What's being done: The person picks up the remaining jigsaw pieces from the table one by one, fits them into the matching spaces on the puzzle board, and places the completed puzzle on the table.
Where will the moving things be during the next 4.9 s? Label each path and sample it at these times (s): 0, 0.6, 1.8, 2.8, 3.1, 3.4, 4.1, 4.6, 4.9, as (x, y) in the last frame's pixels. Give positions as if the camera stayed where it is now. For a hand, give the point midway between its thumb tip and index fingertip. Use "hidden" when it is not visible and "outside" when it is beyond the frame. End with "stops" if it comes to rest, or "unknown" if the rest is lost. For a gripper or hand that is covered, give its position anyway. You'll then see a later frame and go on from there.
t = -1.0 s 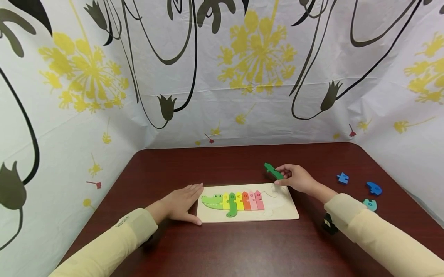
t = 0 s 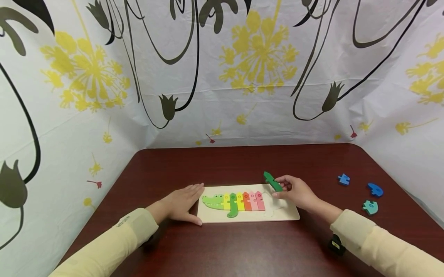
dark green crocodile leg puzzle piece: (273, 182) (273, 188) (271, 198) (269, 201) stops
right hand: (278, 188) (277, 194) (275, 206) (273, 209) stops

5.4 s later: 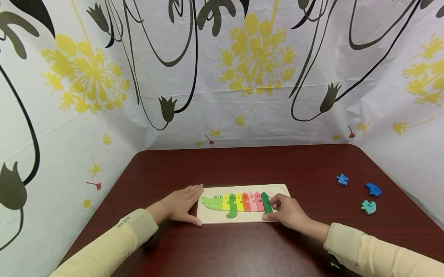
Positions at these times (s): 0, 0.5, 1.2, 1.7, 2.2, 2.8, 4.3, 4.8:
right hand: (271, 212) (271, 209) (278, 196) (286, 188) (300, 181) (316, 174) (348, 174) (349, 177)

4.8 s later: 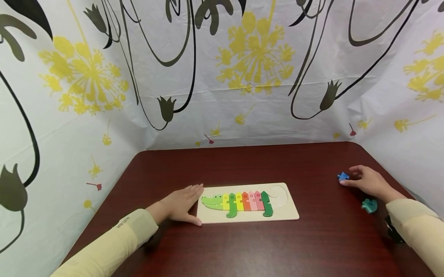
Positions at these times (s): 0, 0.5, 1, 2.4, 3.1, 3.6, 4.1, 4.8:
small light blue puzzle piece: (343, 177) (343, 177) (343, 177) (334, 171) (325, 171) (317, 174) (307, 177) (294, 184)
right hand: (350, 176) (348, 177) (348, 179) (339, 171) (329, 172) (320, 175) (312, 179) (298, 186)

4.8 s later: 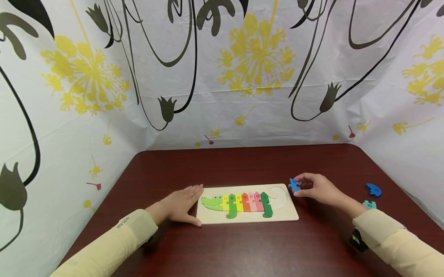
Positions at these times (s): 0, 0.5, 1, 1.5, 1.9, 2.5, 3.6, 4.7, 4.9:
small light blue puzzle piece: (294, 185) (286, 190) (280, 196) (276, 199) (275, 200) (274, 201) stops
right hand: (298, 187) (290, 193) (284, 199) (280, 201) (278, 202) (277, 204) (276, 205) (283, 197) (288, 194)

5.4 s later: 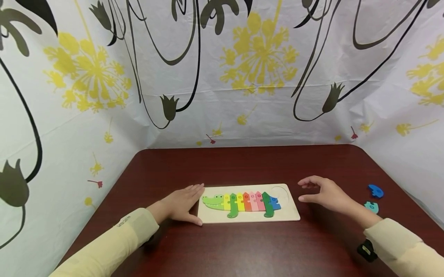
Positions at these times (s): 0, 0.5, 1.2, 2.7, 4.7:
right hand: (303, 191) (320, 189) (350, 191) (379, 207) (377, 208)

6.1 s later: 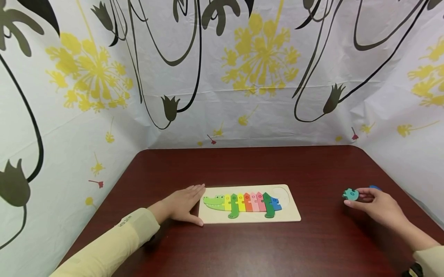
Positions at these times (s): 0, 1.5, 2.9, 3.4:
teal puzzle piece: (351, 195) (311, 191) (289, 197) (285, 198)
right hand: (357, 196) (316, 193) (293, 200) (289, 202)

